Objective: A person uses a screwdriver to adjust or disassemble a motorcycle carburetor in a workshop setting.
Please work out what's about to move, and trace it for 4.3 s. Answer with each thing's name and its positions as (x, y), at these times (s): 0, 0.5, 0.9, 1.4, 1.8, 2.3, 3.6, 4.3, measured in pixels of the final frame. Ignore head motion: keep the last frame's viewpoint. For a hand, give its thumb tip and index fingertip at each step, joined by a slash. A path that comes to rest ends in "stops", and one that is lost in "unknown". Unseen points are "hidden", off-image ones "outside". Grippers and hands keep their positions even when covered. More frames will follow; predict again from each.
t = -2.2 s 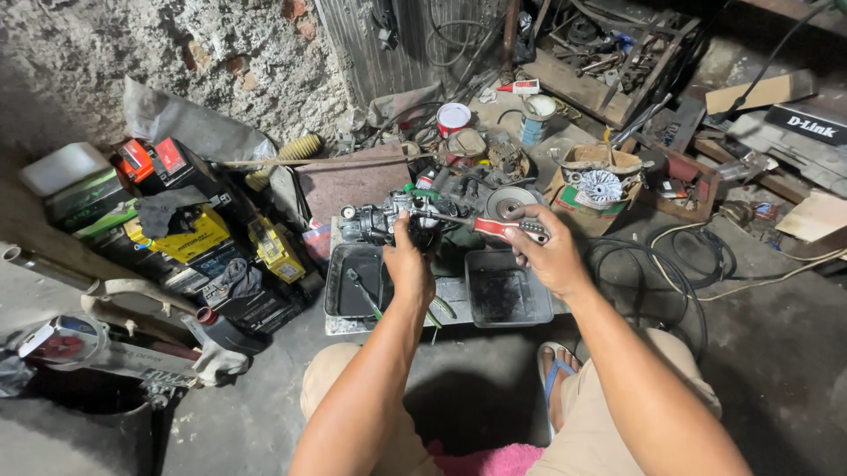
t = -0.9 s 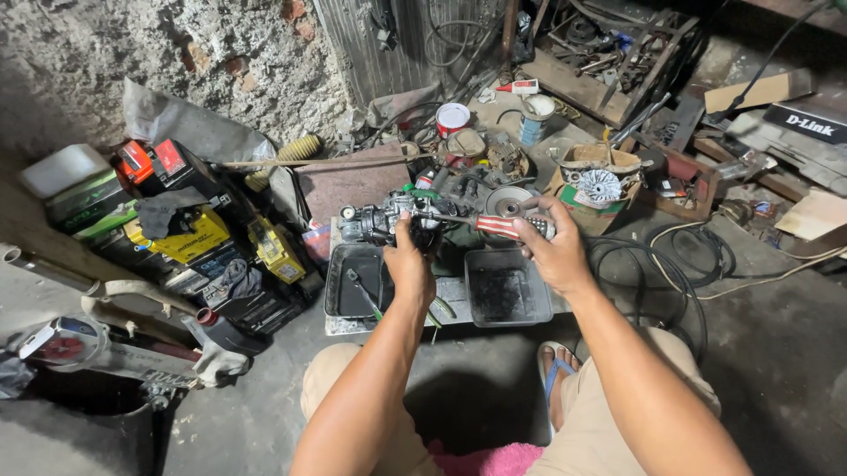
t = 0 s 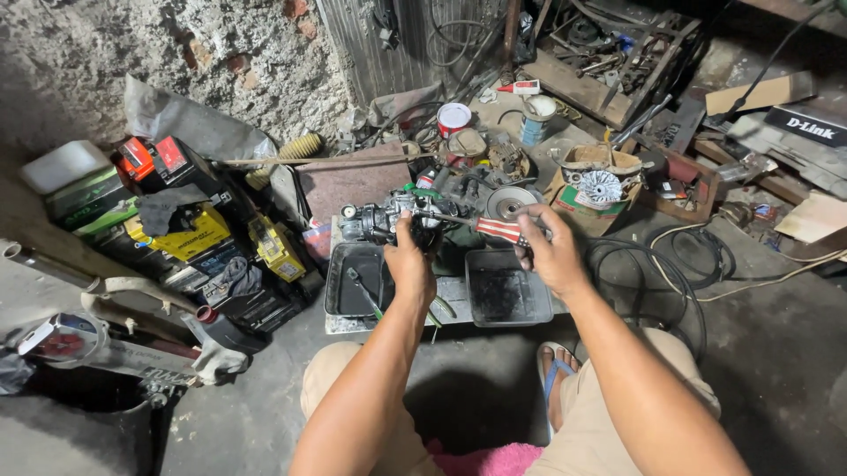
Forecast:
right hand: (519, 215)/(514, 212) (510, 224)/(517, 205) (520, 221)/(515, 208) (522, 218)/(513, 211) (520, 218)/(513, 211) (506, 230)/(510, 212) (514, 220)/(516, 208) (528, 211)/(514, 211)

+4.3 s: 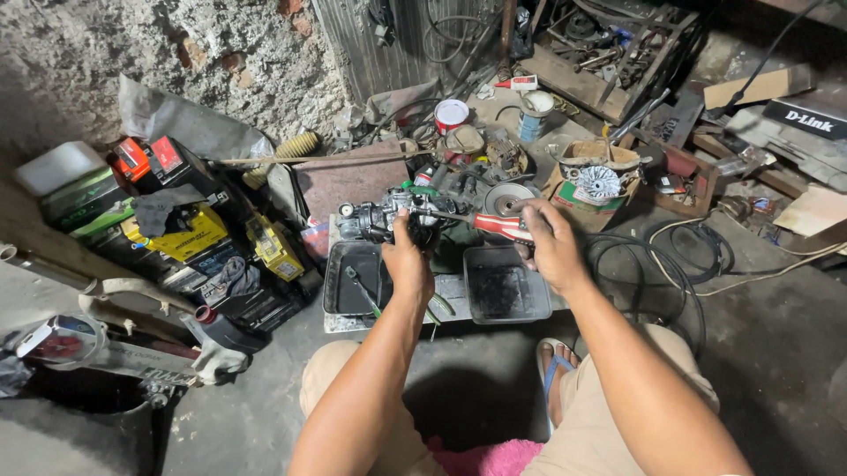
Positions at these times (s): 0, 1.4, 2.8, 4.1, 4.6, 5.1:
right hand: (526, 208)/(512, 207) (510, 220)/(516, 199) (519, 215)/(521, 201) (523, 212)/(515, 206) (532, 210)/(523, 206) (522, 214)/(523, 202)

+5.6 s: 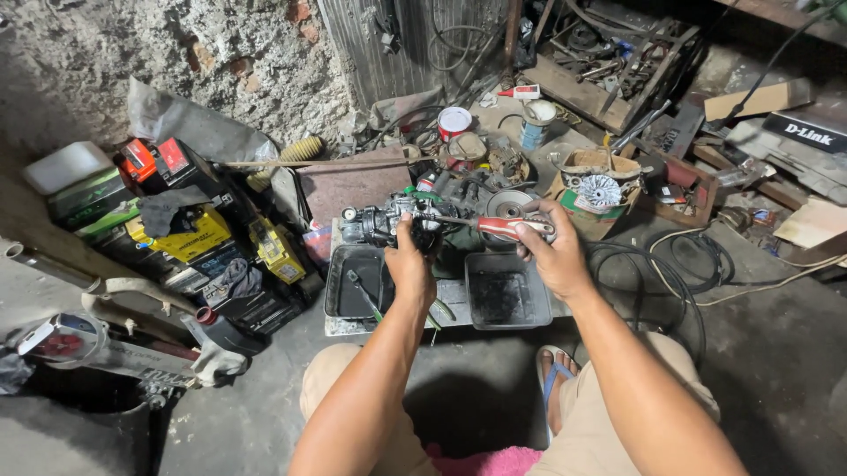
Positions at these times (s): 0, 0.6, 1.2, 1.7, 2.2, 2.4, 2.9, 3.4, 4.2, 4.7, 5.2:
right hand: (516, 225)/(524, 206) (532, 214)/(523, 211) (532, 216)/(523, 213) (531, 215)/(521, 213) (525, 217)/(519, 214) (520, 223)/(525, 203) (520, 222)/(526, 201) (522, 225)/(531, 201) (538, 213)/(523, 213) stops

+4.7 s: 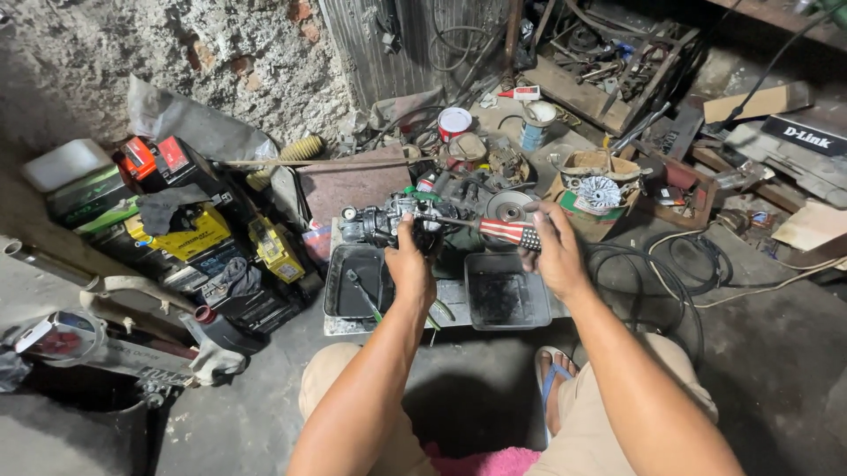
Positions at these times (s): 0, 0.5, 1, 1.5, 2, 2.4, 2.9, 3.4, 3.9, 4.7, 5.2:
right hand: (537, 217)/(526, 211) (538, 212)/(524, 211) (539, 213)/(527, 211) (535, 213)/(523, 213) (540, 212)/(518, 214) (524, 222)/(527, 206) (526, 221)/(528, 205) (528, 220)/(528, 209) (525, 221)/(528, 207) (523, 223)/(534, 200) (517, 226)/(529, 201)

